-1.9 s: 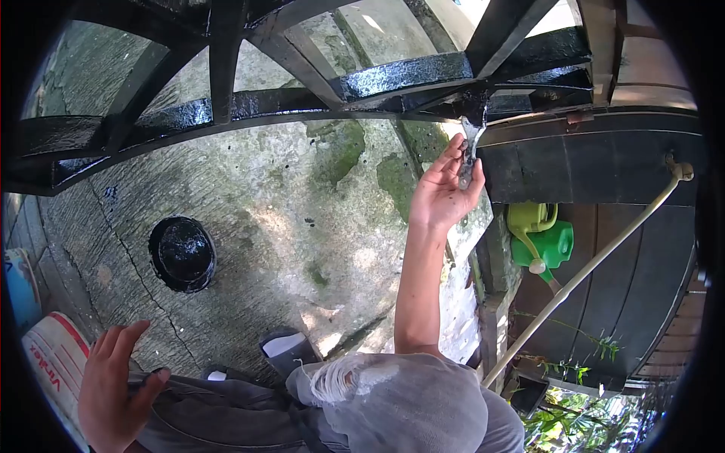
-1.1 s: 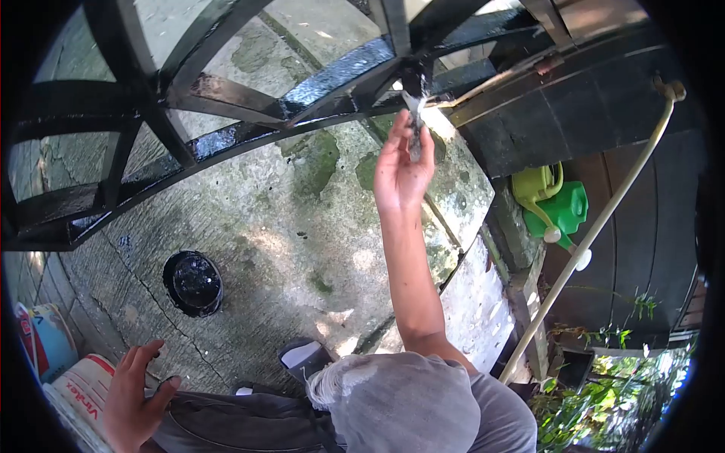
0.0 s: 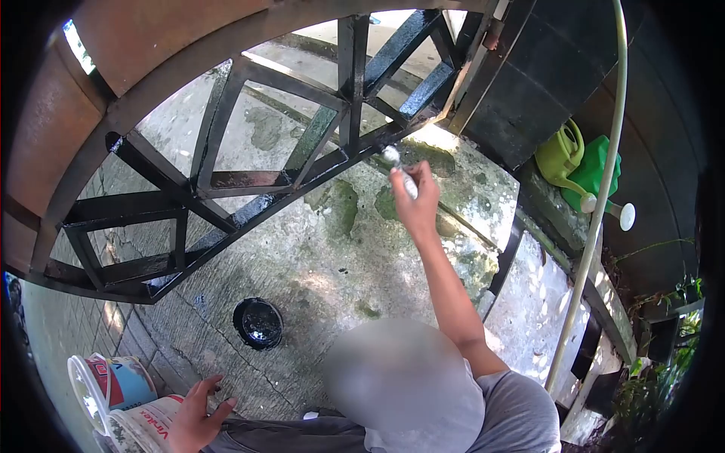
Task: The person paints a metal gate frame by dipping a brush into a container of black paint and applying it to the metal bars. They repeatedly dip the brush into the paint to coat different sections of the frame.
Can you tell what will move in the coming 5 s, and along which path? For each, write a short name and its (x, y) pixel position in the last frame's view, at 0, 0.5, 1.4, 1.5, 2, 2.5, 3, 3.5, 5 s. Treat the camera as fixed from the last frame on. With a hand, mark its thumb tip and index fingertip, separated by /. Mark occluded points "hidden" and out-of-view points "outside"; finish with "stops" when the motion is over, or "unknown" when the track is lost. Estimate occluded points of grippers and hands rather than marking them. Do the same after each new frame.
white-handled paintbrush: (398, 165) (432, 171) (382, 149) (386, 159) (376, 165) (393, 145) (481, 150) (500, 89) (252, 321)
left hand: (232, 406)/(218, 380) (234, 407)/(219, 382) (241, 396)/(227, 374) (241, 395)/(227, 373) (240, 398)/(225, 378) (237, 400)/(222, 379) (234, 398)/(221, 377) (242, 394)/(227, 373) outside/(204, 442)
right hand: (396, 171)/(406, 179) (446, 173)/(446, 181) (383, 169)/(389, 170) (390, 175)/(395, 177) (381, 186)/(388, 188) (395, 162)/(401, 165) (495, 152)/(490, 163) (510, 94)/(505, 102) (256, 322)/(254, 315)

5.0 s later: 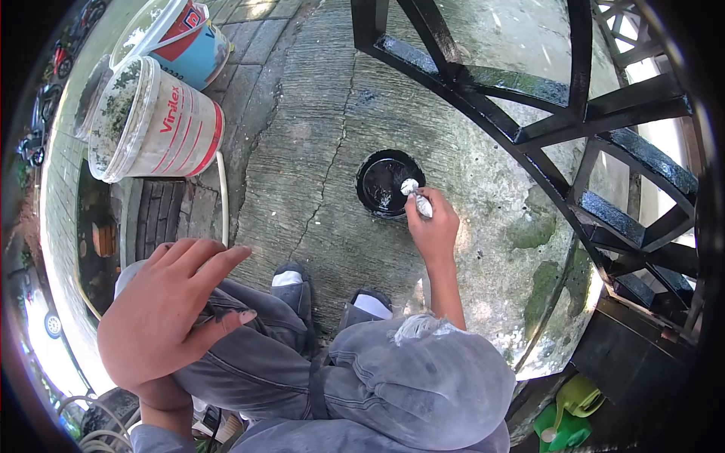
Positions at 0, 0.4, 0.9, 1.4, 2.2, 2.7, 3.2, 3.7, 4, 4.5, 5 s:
white-handled paintbrush: (412, 193) (440, 204) (457, 229) (589, 347) (613, 330) (627, 337) (638, 347) (627, 341) (598, 325) (596, 307) (603, 322)
left hand: (244, 321)/(240, 250) (248, 310)/(246, 240) (292, 294)/(306, 233) (358, 254)/(377, 215) (341, 252)/(353, 212) (375, 262)/(391, 221) unknown
right hand: (414, 198)/(422, 194) (467, 206)/(460, 211) (479, 243)/(469, 250) (586, 356)/(580, 359) (610, 338)/(605, 340) (622, 345)/(616, 347) (633, 355)/(627, 355) (625, 348)/(619, 347) (596, 332)/(587, 335) (594, 314)/(585, 316) (598, 330)/(591, 331)

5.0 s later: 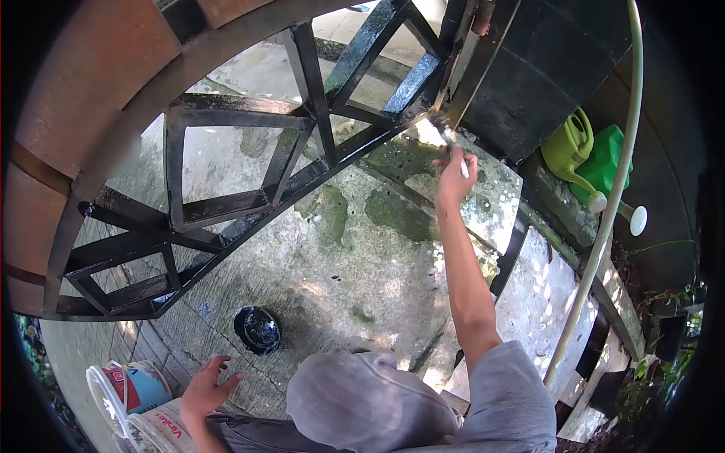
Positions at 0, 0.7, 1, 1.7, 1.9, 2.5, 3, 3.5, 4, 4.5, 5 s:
white-handled paintbrush: (450, 138) (285, 321) (244, 335) (272, 313) (281, 310) (259, 326) (241, 333) (279, 294) (463, 150) (454, 130) (474, 108)
left hand: (240, 379)/(227, 360) (206, 414)/(208, 407) (240, 369)/(246, 363) (229, 353)/(242, 344) (231, 353)/(242, 344) (209, 375)/(212, 366) (211, 436)/(205, 419) (222, 426)/(210, 409) (215, 418)/(209, 401) (211, 421)/(203, 406) (210, 417)/(201, 402)
right hand: (458, 146)/(457, 157) (289, 317)/(290, 310) (249, 336)/(246, 328) (276, 300)/(281, 301) (285, 299)/(289, 300) (262, 319)/(269, 316) (241, 335)/(246, 327) (288, 277)/(292, 285) (479, 148)/(477, 155) (464, 132)/(463, 141) (490, 111)/(486, 120)

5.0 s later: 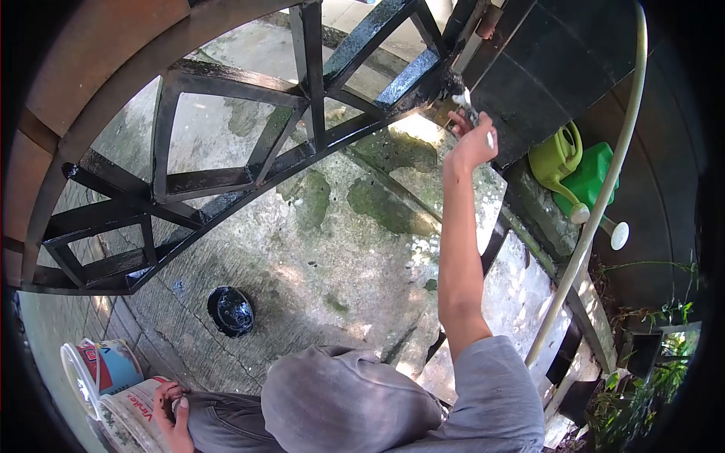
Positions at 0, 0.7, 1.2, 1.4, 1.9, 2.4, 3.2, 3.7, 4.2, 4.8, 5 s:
white-handled paintbrush: (468, 108) (447, 131) (408, 154) (423, 141) (433, 144) (426, 146) (428, 139) (441, 135) (434, 131) (442, 129) (442, 128)
right hand: (484, 113)/(478, 120) (457, 137)/(454, 143) (429, 153)/(424, 164) (438, 144)/(432, 154) (439, 148)/(434, 156) (443, 149)/(435, 157) (442, 143)/(439, 154) (452, 143)/(446, 151) (442, 137)/(438, 145) (448, 133)/(444, 143) (453, 132)/(448, 142)

